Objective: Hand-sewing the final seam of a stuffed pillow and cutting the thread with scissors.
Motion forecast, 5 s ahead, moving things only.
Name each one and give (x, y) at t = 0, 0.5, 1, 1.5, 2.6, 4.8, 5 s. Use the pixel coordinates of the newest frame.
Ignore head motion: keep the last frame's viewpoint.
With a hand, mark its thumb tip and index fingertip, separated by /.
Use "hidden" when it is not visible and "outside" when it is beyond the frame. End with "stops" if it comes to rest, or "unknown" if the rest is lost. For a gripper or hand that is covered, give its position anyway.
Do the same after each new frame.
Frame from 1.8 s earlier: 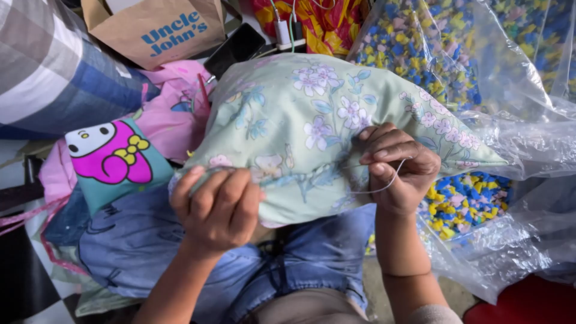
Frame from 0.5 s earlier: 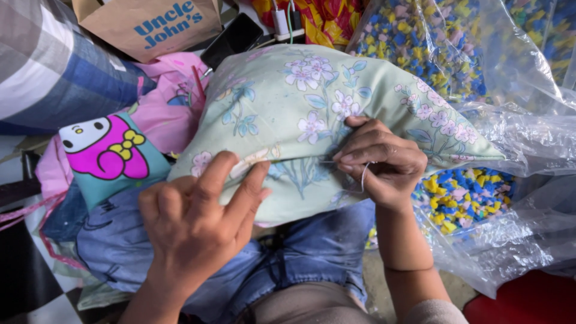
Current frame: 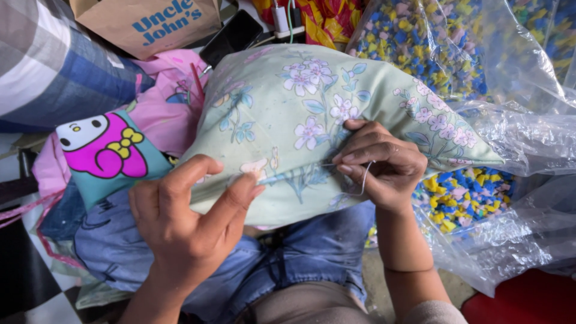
sewing needle with white thread: (328, 165) (324, 165) (323, 165) (318, 165) (316, 166) (136, 276) (301, 249)
left hand: (258, 185)/(255, 180) (252, 184)/(254, 180) (249, 184)/(254, 181) (246, 183)/(254, 182) (233, 181)/(245, 181) (100, 323)/(115, 273) (292, 246)/(292, 248)
right hand: (341, 165)/(346, 162) (338, 165)/(345, 163) (337, 167)/(344, 165) (330, 166)/(336, 169) (335, 159)/(328, 160) (367, 151)/(391, 148) (360, 172)/(378, 162)

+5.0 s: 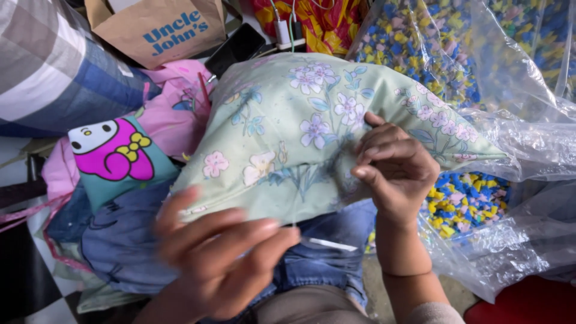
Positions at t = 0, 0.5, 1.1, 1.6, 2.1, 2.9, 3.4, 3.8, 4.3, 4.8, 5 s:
green floral pillow: (315, 137) (314, 134) (312, 133) (309, 132) stops
sewing needle with white thread: (301, 236) (329, 188) (339, 167) (316, 167) (312, 165) (311, 166) (306, 164) (304, 161) (317, 162) (307, 177) (306, 169)
left hand: (293, 233)/(292, 235) (319, 191)/(321, 186) (267, 185)/(239, 157) (251, 182)/(264, 182) (255, 176)/(254, 173) (245, 177)/(253, 173) (244, 176)/(254, 174) (242, 174)/(251, 171) (238, 170)/(249, 169) stops
right hand: (356, 167)/(373, 158) (351, 208)/(343, 201) (364, 165)/(360, 165) (335, 168)/(333, 168) (332, 169)/(328, 168) (331, 170)/(327, 169) (325, 171)/(319, 170) (326, 170)/(309, 158) (334, 164)/(326, 163) (309, 177)/(313, 178) (318, 171)/(317, 171)

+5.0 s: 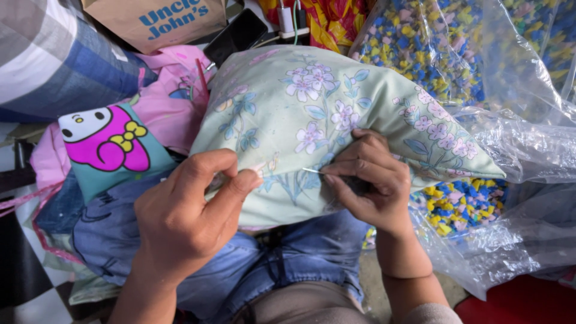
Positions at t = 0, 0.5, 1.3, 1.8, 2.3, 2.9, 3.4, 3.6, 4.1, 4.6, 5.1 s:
green floral pillow: (313, 133) (313, 134) (320, 136) (324, 137) (323, 140) (324, 138) (319, 140) (323, 139) (319, 134) stops
sewing needle with white thread: (312, 171) (317, 169) (301, 172) (165, 179) (83, 237) (330, 193) (327, 188) (330, 189) (326, 167) (315, 167) (313, 168)
left hand: (242, 171)/(253, 173) (240, 172)/(253, 174) (277, 165)/(285, 167) (138, 191)/(132, 185) (92, 289)/(89, 279) (317, 205)/(323, 195) (308, 202)/(321, 192) (298, 192)/(302, 193) (277, 178)/(252, 163) (259, 178)/(265, 178) (257, 178)/(265, 178)
right hand: (326, 174)/(324, 173) (336, 161)/(327, 164) (319, 165)/(316, 168) (359, 165)/(356, 127) (378, 165)/(365, 130) (346, 197)/(342, 195) (344, 210)/(342, 194) (355, 195)/(345, 192) (345, 162)/(350, 155) (332, 169)/(332, 165) (331, 169)/(329, 167)

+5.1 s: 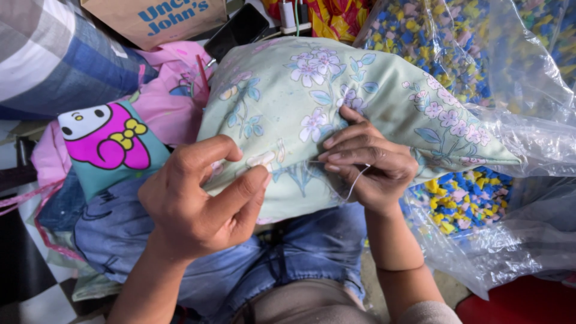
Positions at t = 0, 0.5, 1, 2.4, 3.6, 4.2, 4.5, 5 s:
green floral pillow: (317, 125) (318, 125) (318, 125) (318, 126) (323, 126) (324, 124) (323, 125) (331, 128)
sewing needle with white thread: (314, 162) (312, 160) (306, 160) (317, 163) (307, 166) (297, 162) (254, 165) (22, 202)
left hand: (257, 171)/(266, 171) (259, 172)/(266, 170) (257, 173)/(267, 174) (265, 159)/(275, 162) (299, 157)/(294, 159) (277, 158)/(285, 152) (240, 167)/(245, 159) (13, 210)/(34, 215)
right hand: (333, 163)/(331, 161) (331, 163)/(328, 160) (325, 165)/(322, 167) (336, 161)/(330, 156) (324, 167)/(315, 169) (322, 165)/(322, 160) (364, 143)/(368, 123) (379, 139)/(385, 109)

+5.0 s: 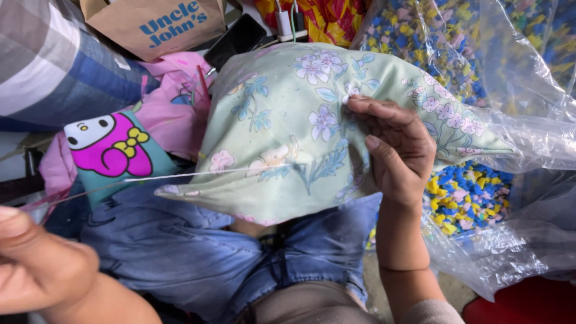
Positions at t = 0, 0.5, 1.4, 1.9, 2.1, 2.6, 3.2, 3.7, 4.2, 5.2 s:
green floral pillow: (322, 130) (322, 130) (329, 129) (334, 131) (334, 130) (338, 132) (333, 137) (327, 135) (318, 135) (318, 136)
sewing needle with white thread: (25, 209) hidden hidden hidden hidden hidden hidden (306, 228) (308, 231) (405, 198)
left hand: (17, 217)/(37, 221) (227, 241)/(242, 239) (291, 217)/(280, 169) (264, 149)/(279, 156) (267, 147)/(273, 159) (245, 174)/(259, 176) (311, 239)/(318, 245) (302, 240)/(316, 236) (307, 240)/(320, 234) (317, 239)/(325, 215)
right hand: (369, 140)/(373, 110) (393, 140)/(396, 123) (502, 123)/(459, 126) (526, 136)/(469, 137) (525, 144)/(473, 140) (534, 132)/(479, 140) (506, 133)/(493, 142) (300, 238)/(291, 245) (299, 246)/(307, 214) (401, 205)/(408, 194)

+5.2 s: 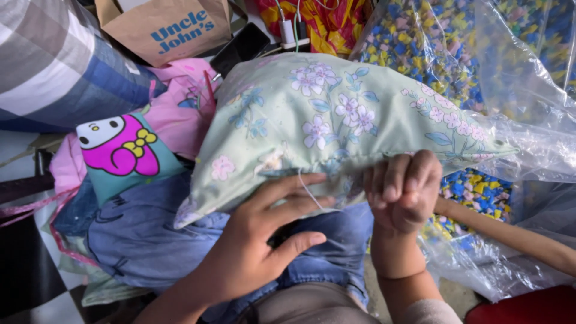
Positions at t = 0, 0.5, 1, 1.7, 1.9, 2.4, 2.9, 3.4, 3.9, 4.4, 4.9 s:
sewing needle with white thread: (405, 192) (323, 170) (312, 158) (312, 160) (312, 161) (310, 161) (307, 163) (303, 166) (303, 168) (188, 170) hidden
left hand: (321, 231)/(329, 208) (287, 173)/(272, 155) (293, 175)/(283, 162) (284, 170)/(286, 162) (282, 172)/(284, 164) (275, 169)/(286, 170) (279, 169)/(282, 166) (276, 160)/(287, 161) (291, 165)/(297, 163) (167, 168)/(171, 164) unknown
right hand: (401, 198)/(408, 189) (336, 164)/(332, 161) (325, 160)/(324, 156) (326, 162)/(325, 158) (324, 162)/(324, 158) (322, 162)/(321, 158) (321, 158)/(319, 155) (318, 160)/(316, 158) (311, 162)/(313, 166) (367, 147)/(364, 129) (373, 142)/(371, 123)

